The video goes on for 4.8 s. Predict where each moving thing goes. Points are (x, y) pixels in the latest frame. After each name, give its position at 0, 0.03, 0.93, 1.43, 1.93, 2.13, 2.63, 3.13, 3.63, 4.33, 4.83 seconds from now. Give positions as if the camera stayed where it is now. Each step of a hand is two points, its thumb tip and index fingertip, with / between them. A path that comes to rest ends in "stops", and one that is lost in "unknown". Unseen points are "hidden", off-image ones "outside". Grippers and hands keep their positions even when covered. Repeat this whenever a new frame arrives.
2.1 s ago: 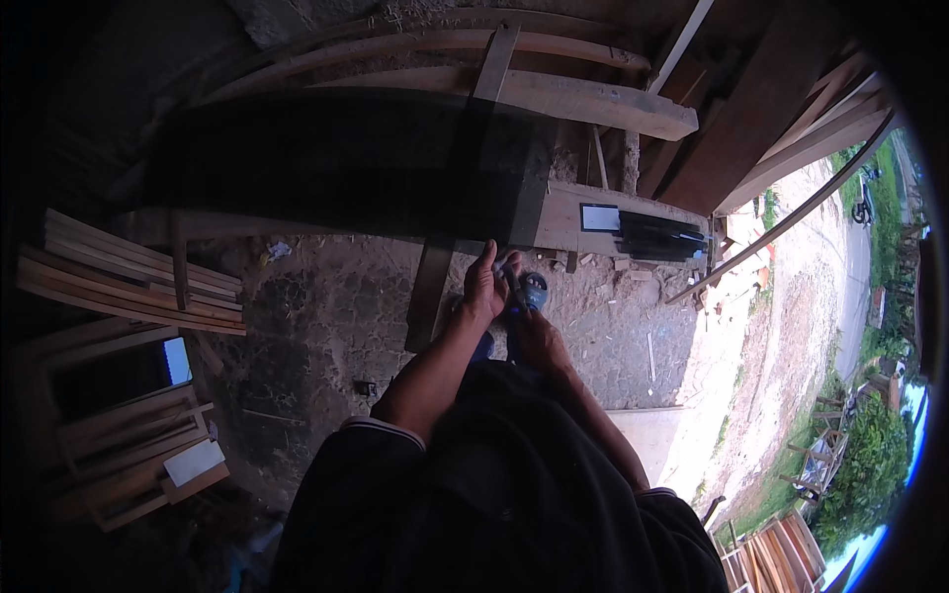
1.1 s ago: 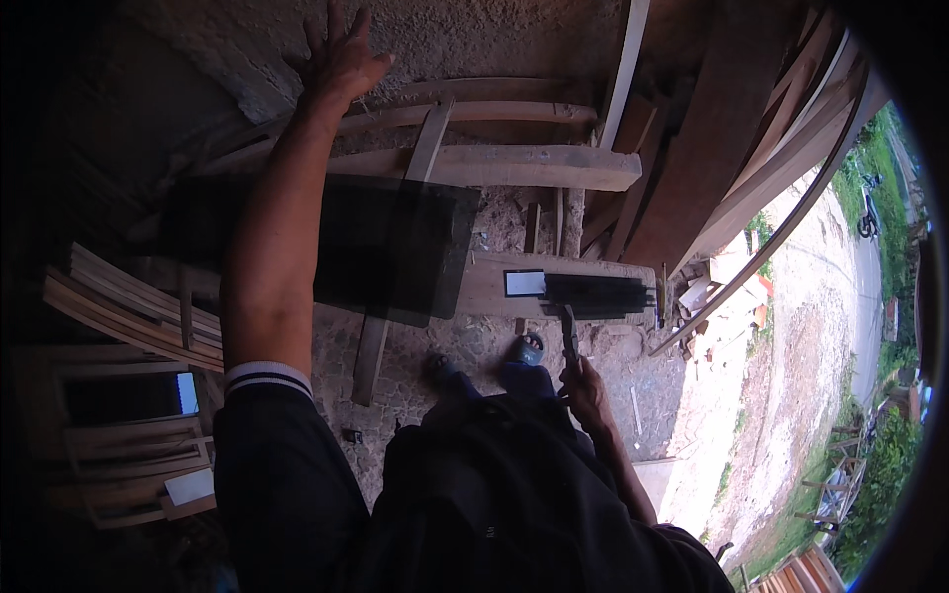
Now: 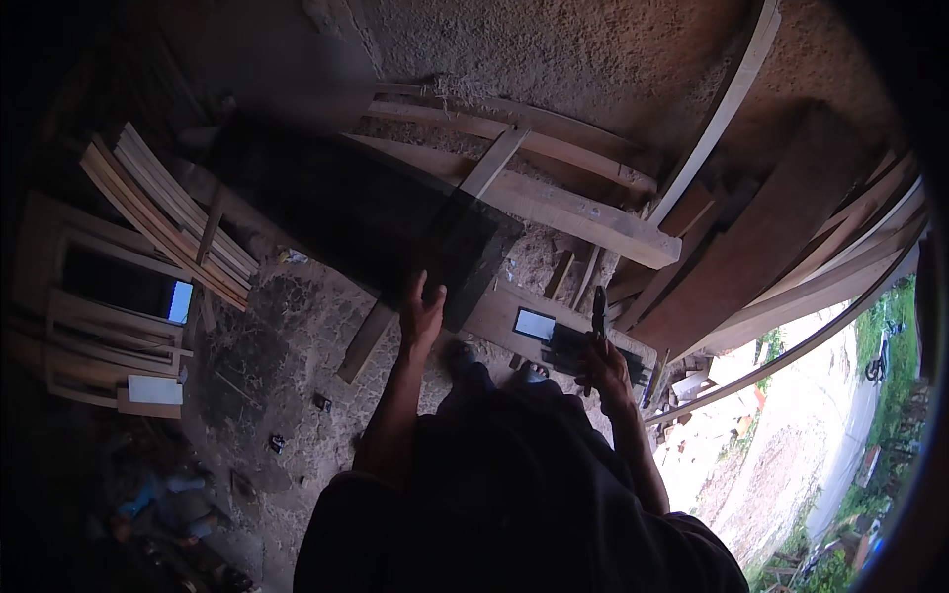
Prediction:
metal pliers: (599, 319) (597, 313) (571, 274) (556, 210) (538, 209) (539, 211) (526, 227) (551, 232) (551, 246) stops
left hand: (447, 289)/(431, 271) (437, 287)/(417, 270) (482, 281)/(445, 261) (422, 312)/(413, 315) (433, 305)/(439, 311) (433, 308)/(437, 315) (421, 323)/(422, 332) (480, 301)/(494, 307) (500, 249)/(518, 246) (497, 245)/(506, 241) (498, 244)/(508, 240)
right hand: (589, 347)/(584, 345) (590, 344)/(584, 340) (571, 300)/(566, 294) (552, 233)/(550, 229) (530, 226)/(528, 221) (529, 230)/(529, 223) (519, 248)/(518, 240) (565, 249)/(559, 244) (577, 249)/(559, 240) (574, 242)/(551, 235) (576, 241)/(554, 234)

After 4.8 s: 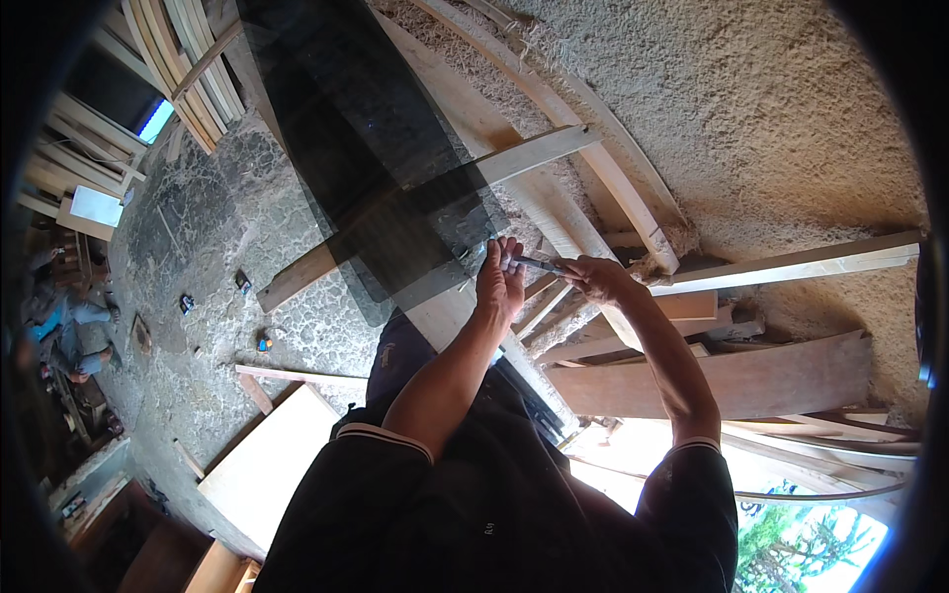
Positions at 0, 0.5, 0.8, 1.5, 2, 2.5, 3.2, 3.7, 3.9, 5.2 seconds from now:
right hand: (568, 281)/(552, 262) (562, 278)/(546, 258) (566, 277)/(553, 259) (560, 277)/(546, 260) (567, 276)/(553, 260) (562, 268)/(548, 251) (563, 262)/(547, 249) (561, 278)/(549, 261) (559, 288)/(546, 268) (555, 294)/(544, 275)

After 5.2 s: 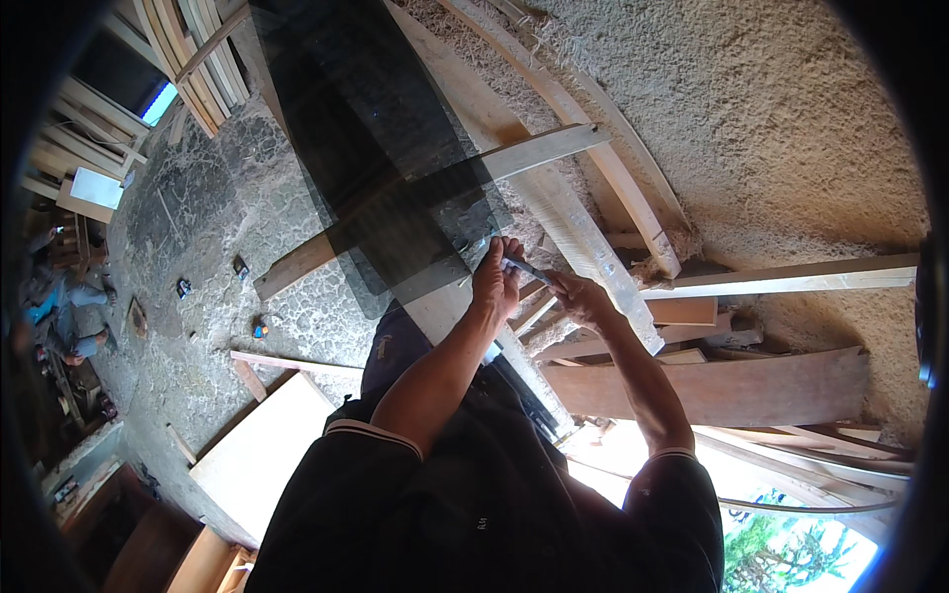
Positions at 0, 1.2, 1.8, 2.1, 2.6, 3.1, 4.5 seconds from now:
metal pliers: (535, 273) (540, 260) (549, 194) (512, 175) (515, 184) (519, 204) (549, 261)
right hand: (557, 294)/(546, 274) (563, 274)/(552, 256) (546, 227)/(546, 223) (509, 211)/(513, 203) (511, 228)/(509, 204) (515, 246)/(516, 228) (575, 272)/(562, 256)

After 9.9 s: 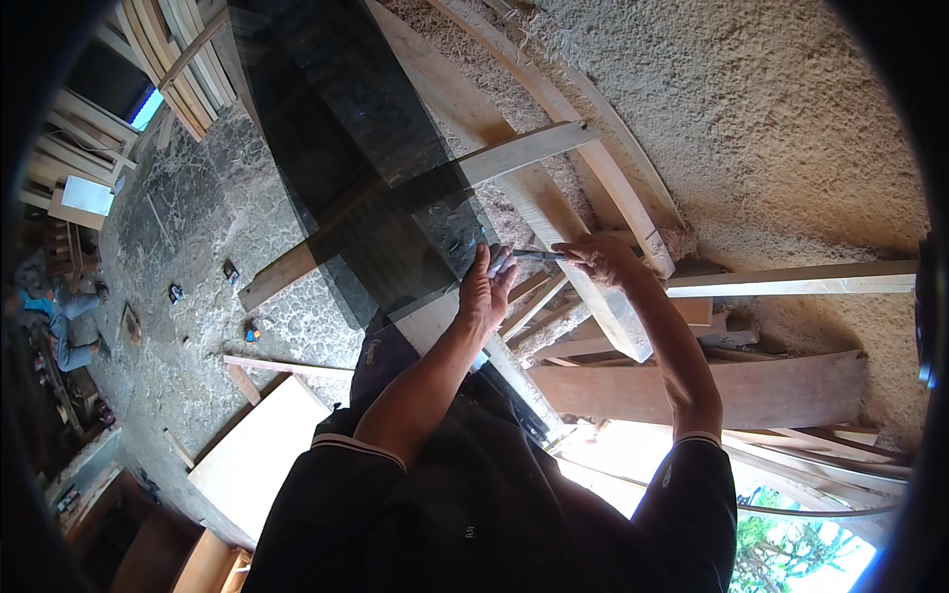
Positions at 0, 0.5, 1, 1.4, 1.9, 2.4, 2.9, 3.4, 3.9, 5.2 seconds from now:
right hand: (572, 263)/(554, 246) (566, 258)/(546, 241) (571, 258)/(551, 241) (569, 259)/(549, 243) (566, 258)/(546, 240) (563, 256)/(546, 241) (564, 254)/(544, 239) (562, 255)/(543, 240) (564, 256)/(545, 240) (562, 283)/(549, 264)

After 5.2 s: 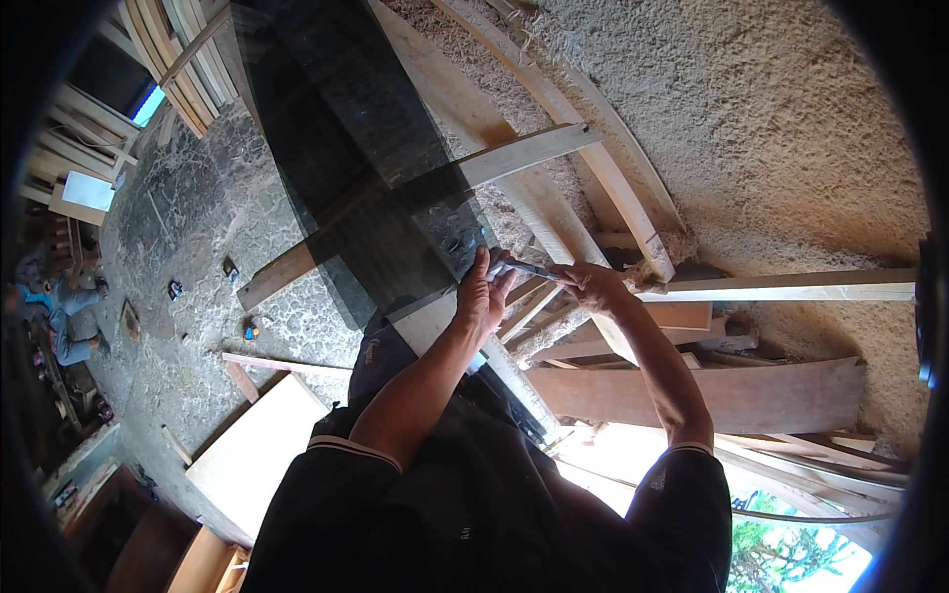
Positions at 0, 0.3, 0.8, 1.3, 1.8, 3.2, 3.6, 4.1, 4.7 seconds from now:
metal pliers: (537, 270) (536, 269) (532, 266) (531, 278) (531, 280) (578, 260) (594, 272) stops
left hand: (481, 248)/(494, 252) (480, 248)/(494, 252) (478, 248)/(492, 252) (478, 249)/(494, 252) (478, 248)/(494, 253) (517, 270)/(531, 284) (571, 243)/(565, 245) (616, 193)/(625, 132) (350, 185)/(328, 134)
right hand: (561, 286)/(548, 266) (563, 284)/(547, 262) (564, 281)/(548, 261) (552, 297)/(544, 275) (550, 301)/(542, 281) (580, 291)/(591, 270) (599, 300)/(617, 275) stops

